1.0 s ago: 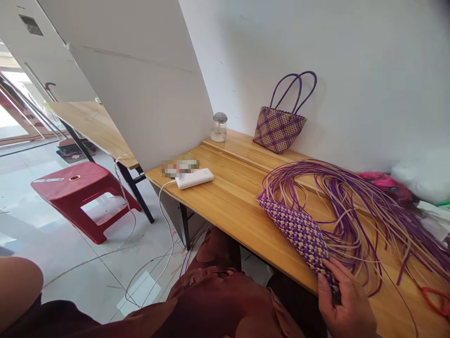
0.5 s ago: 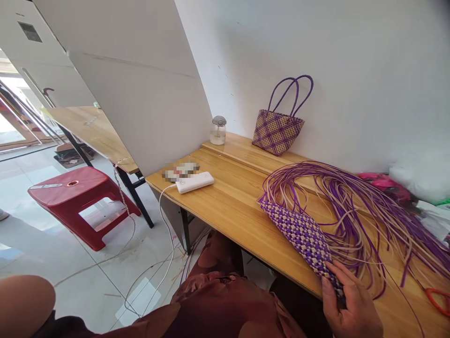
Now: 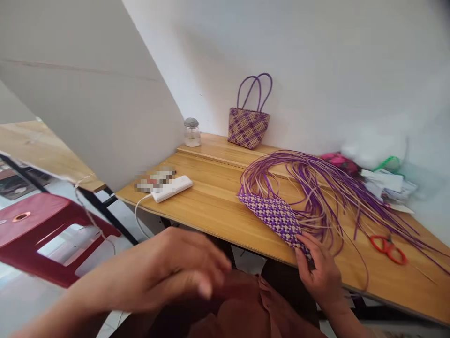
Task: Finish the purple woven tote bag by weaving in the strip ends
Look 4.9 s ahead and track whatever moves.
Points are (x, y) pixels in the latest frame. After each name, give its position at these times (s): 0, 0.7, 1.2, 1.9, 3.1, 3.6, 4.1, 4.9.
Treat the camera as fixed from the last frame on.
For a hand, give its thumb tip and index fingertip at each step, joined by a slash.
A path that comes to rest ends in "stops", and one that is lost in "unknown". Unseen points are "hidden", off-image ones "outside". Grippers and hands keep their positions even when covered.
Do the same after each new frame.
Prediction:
left hand: (207, 275)/(224, 271) (259, 226)/(269, 207) (240, 207)/(236, 194) (242, 207)/(242, 204) (244, 206)/(239, 206) (245, 206)/(238, 206) (242, 204)/(237, 208) (238, 206)/(235, 205)
right hand: (298, 250)/(299, 237) (309, 261)/(303, 252) (322, 276)/(319, 263) (328, 251)/(333, 246) (306, 241)/(307, 232) (301, 238)/(300, 231) (302, 241)/(301, 231) (307, 245)/(301, 231)

